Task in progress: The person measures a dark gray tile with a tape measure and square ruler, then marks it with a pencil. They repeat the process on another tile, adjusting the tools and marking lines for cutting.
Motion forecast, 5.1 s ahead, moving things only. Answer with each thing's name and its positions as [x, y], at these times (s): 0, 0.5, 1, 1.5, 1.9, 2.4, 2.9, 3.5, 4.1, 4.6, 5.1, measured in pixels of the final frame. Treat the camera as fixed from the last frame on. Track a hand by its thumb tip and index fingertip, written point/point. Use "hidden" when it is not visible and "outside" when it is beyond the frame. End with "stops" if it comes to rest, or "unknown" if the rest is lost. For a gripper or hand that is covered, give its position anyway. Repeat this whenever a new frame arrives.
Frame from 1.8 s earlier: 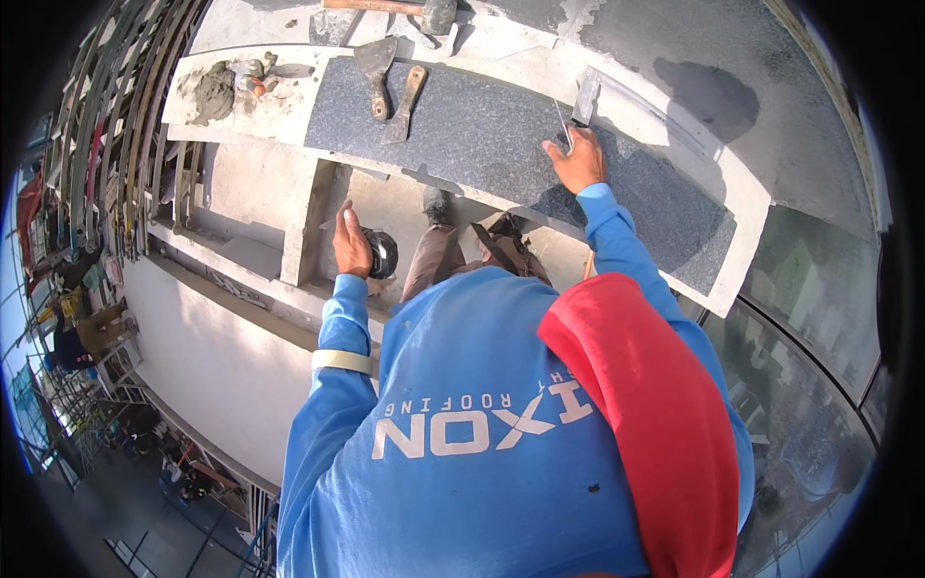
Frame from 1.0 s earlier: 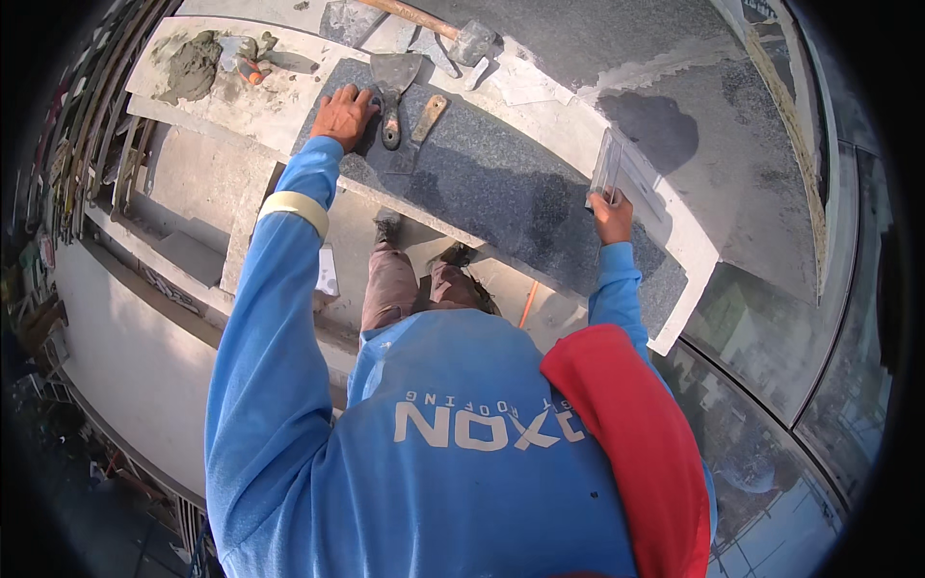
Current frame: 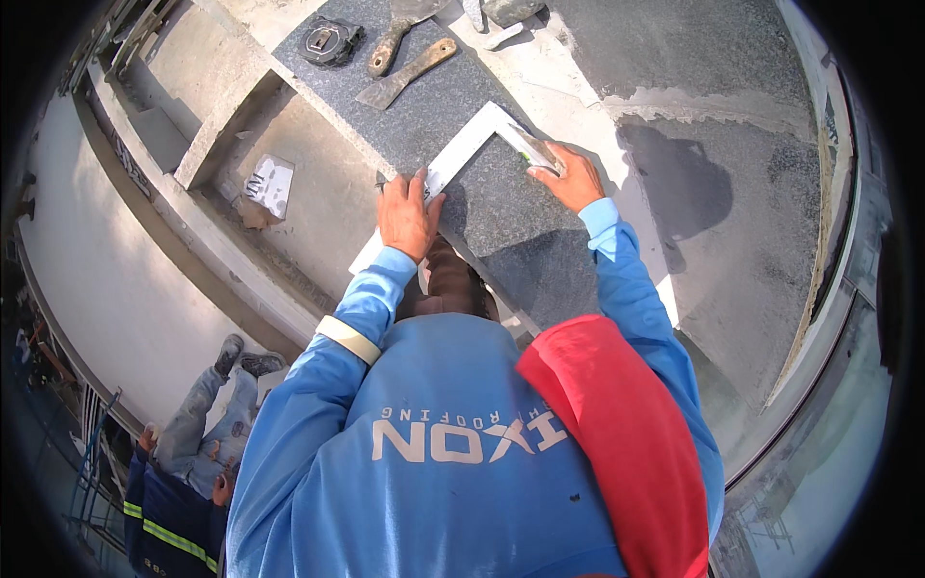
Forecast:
L-shaped metal square ruler: [462, 147] [473, 142] [447, 124] [443, 117] [438, 119] [436, 115] [432, 111] [431, 109] [418, 130] [404, 149] [420, 129]
thin pointed metal marking tool: [538, 149] [564, 137] [551, 111] [542, 105] [540, 102] [539, 99] [537, 95] [562, 86] [450, 85] [432, 101] [478, 68]
left hand: [439, 198]/[424, 168] [480, 172]/[481, 145] [455, 155]/[459, 128] [471, 161]/[467, 127] [479, 158]/[462, 122] [484, 158]/[466, 120] [485, 157]/[463, 118] [486, 163]/[447, 117] [487, 160]/[452, 121] [487, 160]/[457, 133] [487, 162]/[453, 121]
right hand: [536, 171]/[549, 148] [556, 153]/[567, 143] [537, 131]/[548, 122] [534, 121]/[546, 119] [533, 120]/[550, 117] [531, 117]/[548, 114] [527, 113]/[545, 108] [556, 100]/[558, 81] [457, 95]/[422, 92] [433, 125]/[391, 127] [472, 91]/[423, 95]

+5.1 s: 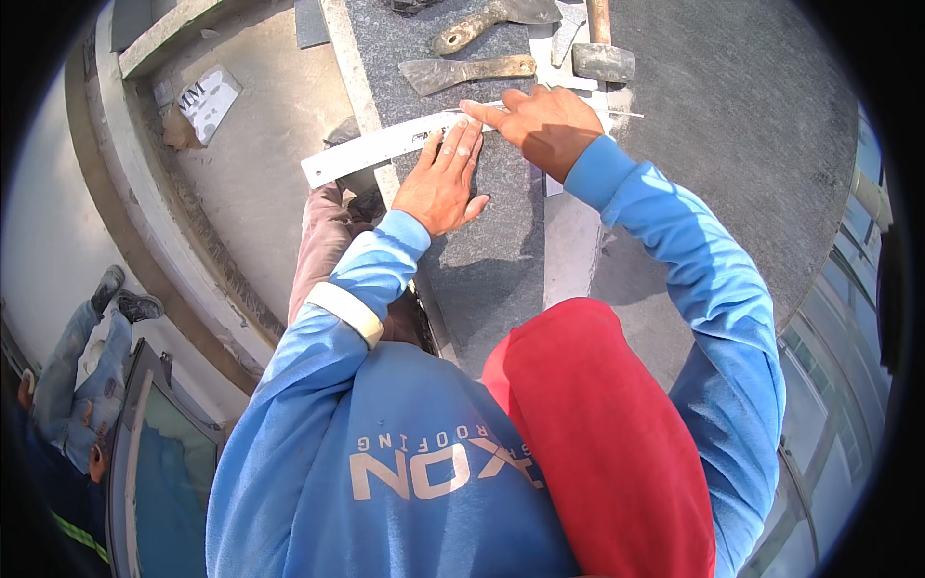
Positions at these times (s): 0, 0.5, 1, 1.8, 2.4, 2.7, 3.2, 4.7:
L-shaped metal square ruler: [434, 127] [454, 124] [406, 140] [456, 122] [403, 144] [414, 135] [444, 125] [399, 141]
thin pointed metal marking tool: [546, 108] [636, 101] [482, 114] [652, 110] [470, 117] [496, 110] [571, 107] [474, 116]
right hand: [522, 125]/[469, 100] [603, 110]/[556, 80] [455, 143]/[408, 117] [631, 117]/[594, 87] [446, 139]/[413, 116] [477, 124]/[437, 107] [548, 119]/[506, 93] [442, 133]/[407, 116]

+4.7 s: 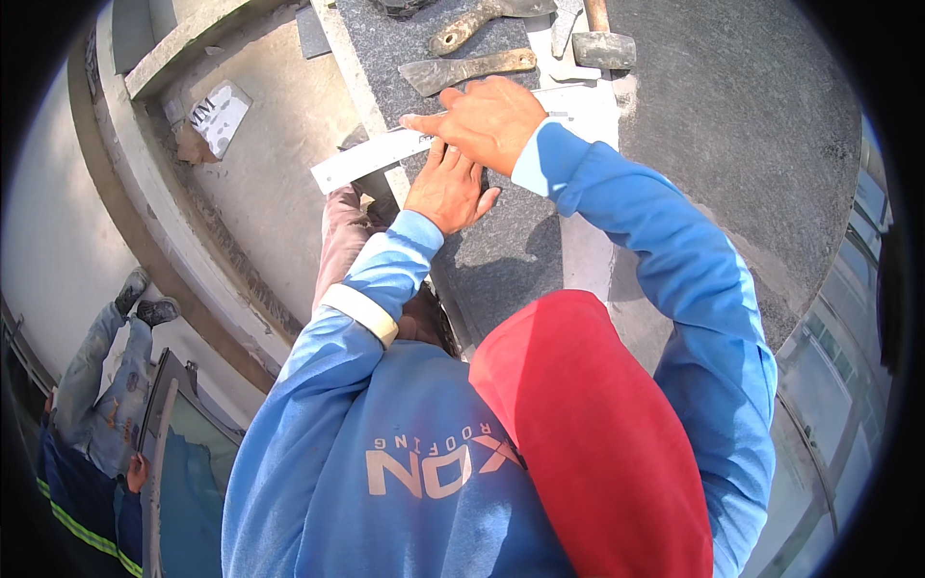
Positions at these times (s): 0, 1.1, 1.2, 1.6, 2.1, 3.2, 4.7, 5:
L-shaped metal square ruler: [408, 143] [521, 144] [535, 181] [502, 240] [497, 192] [524, 168] [529, 160] [518, 174]
thin pointed metal marking tool: [477, 113] [593, 169] [608, 215] [559, 285] hidden [550, 249] [554, 237] [545, 245]
left hand: [496, 192]/[478, 145] [477, 219]/[503, 173] [458, 254]/[491, 215] [123, 265]/[72, 275] [77, 467]/[75, 482] [119, 531]/[118, 536] [117, 458]/[109, 462] [110, 434]/[100, 434]
right hand: [447, 132]/[411, 118] [569, 189]/[579, 172] [583, 234]/[587, 220] [538, 286]/[538, 275] [531, 261]/[525, 257] [536, 235]/[529, 240] [538, 224]/[531, 229] [527, 239]/[519, 242]

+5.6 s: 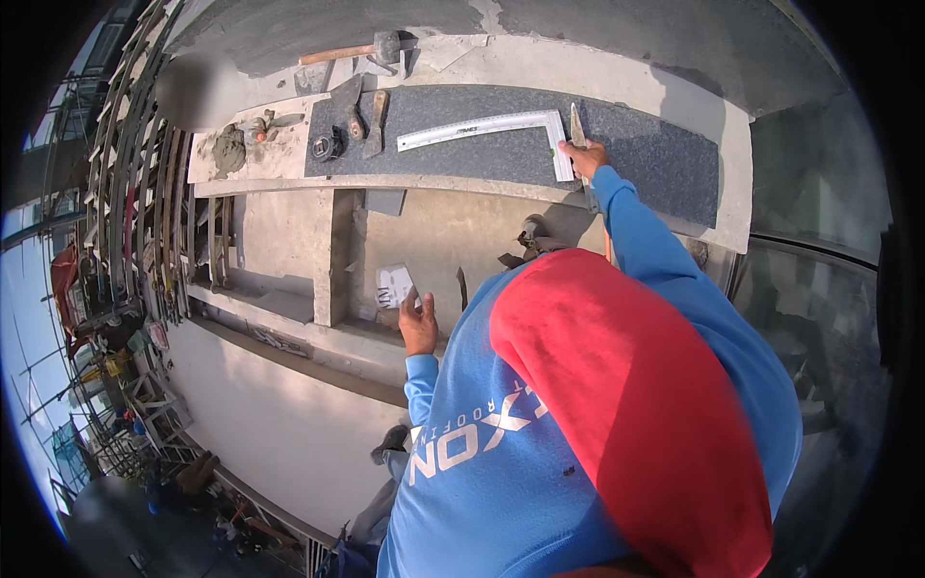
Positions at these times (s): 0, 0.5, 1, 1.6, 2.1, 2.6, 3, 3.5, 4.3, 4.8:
L-shaped metal square ruler: [494, 124] [490, 123] [483, 124] [475, 127] stops
thin pointed metal marking tool: [578, 137] [592, 140] [601, 141] [595, 125] [538, 150] [482, 178] [439, 201] [441, 202] [440, 215] [456, 225]
left hand: [429, 295]/[410, 288] [395, 169]/[383, 155] [371, 191]/[365, 182] [398, 254]/[385, 246] outside outside outside outside outside outside
right hand: [557, 145]/[574, 146] [570, 148]/[578, 158] [579, 149]/[589, 158] [577, 142]/[576, 150] [572, 113]/[579, 122] [491, 151]/[496, 135] [444, 214]/[441, 189] [454, 216]/[448, 192] [457, 231]/[449, 210] [467, 243]/[461, 218]

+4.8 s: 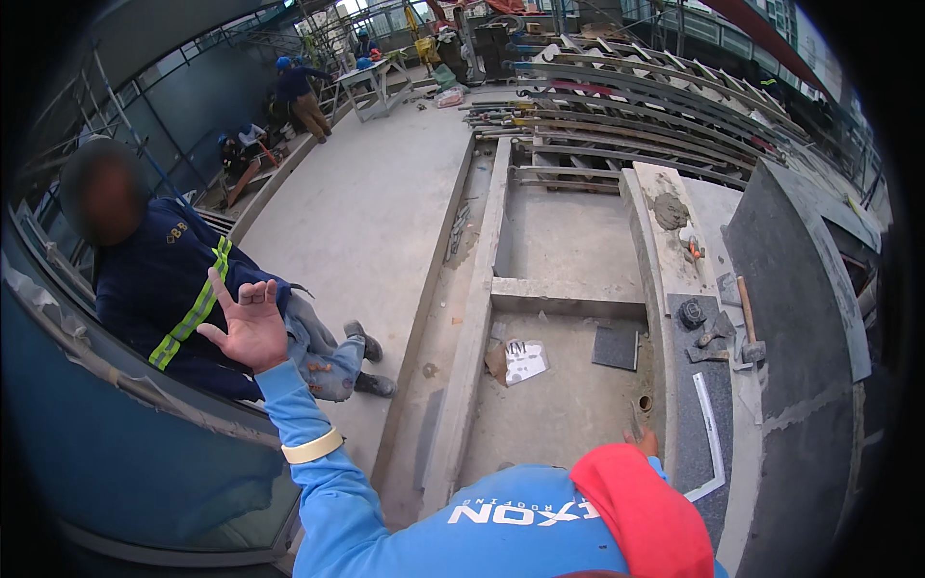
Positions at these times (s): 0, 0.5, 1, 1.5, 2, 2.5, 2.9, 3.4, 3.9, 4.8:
thin pointed metal marking tool: [636, 426] [641, 429] [643, 424] [635, 422] [631, 425] [635, 420] [634, 413] [624, 420] [619, 410] [609, 415]
left hand: [194, 334]/[216, 267] [212, 324]/[237, 256] [210, 337]/[233, 268] [211, 324]/[240, 255] [218, 316]/[251, 246] [223, 320]/[255, 252] [246, 314]/[246, 269] unknown
right hand: [624, 437]/[639, 429] [630, 444]/[646, 437] [631, 440]/[646, 432] [626, 438]/[642, 429] [623, 441]/[635, 432] [630, 436]/[641, 428] [625, 436]/[635, 430] [619, 438]/[631, 429] [612, 429]/[622, 419] [606, 431]/[613, 426]

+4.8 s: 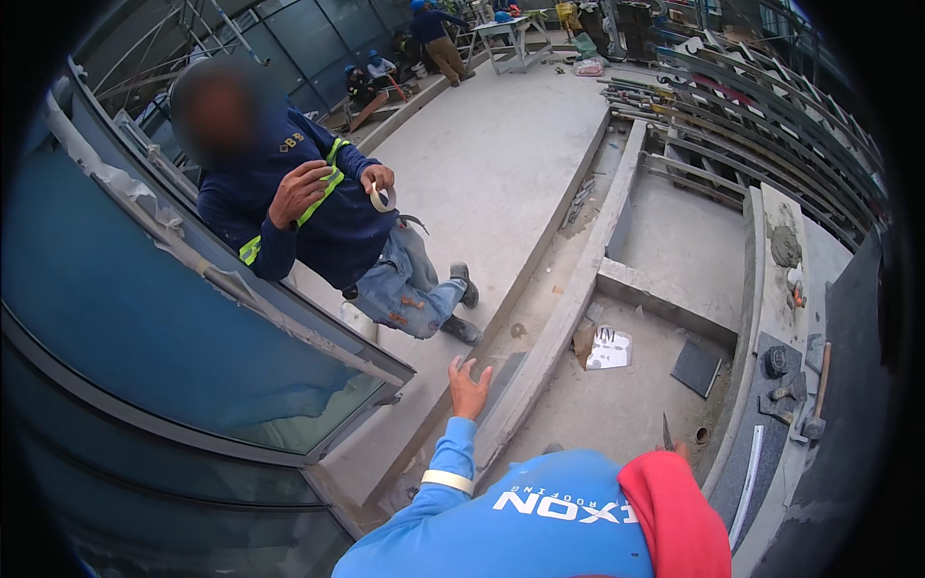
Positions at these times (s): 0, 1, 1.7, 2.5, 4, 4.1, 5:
L-shaped metal square ruler: [750, 483] [750, 483] [750, 483] [750, 483] [749, 480] [747, 482] [734, 500]
thin pointed metal marking tool: [668, 433] [657, 428] [666, 431] [690, 547] [739, 497] [740, 508] [709, 551]
left hand: [490, 371]/[472, 360] [478, 376]/[462, 366] [511, 369]/[501, 358] [733, 488]/[759, 466] [485, 457]/[480, 449] [494, 445]/[489, 439] [684, 423]/[684, 416]
right hand: [659, 448]/[667, 446] [648, 446]/[656, 443] [658, 447]/[664, 445] [691, 469]/[692, 467] [725, 495]/[731, 499] [728, 503]/[733, 509] [700, 545]/[705, 558]

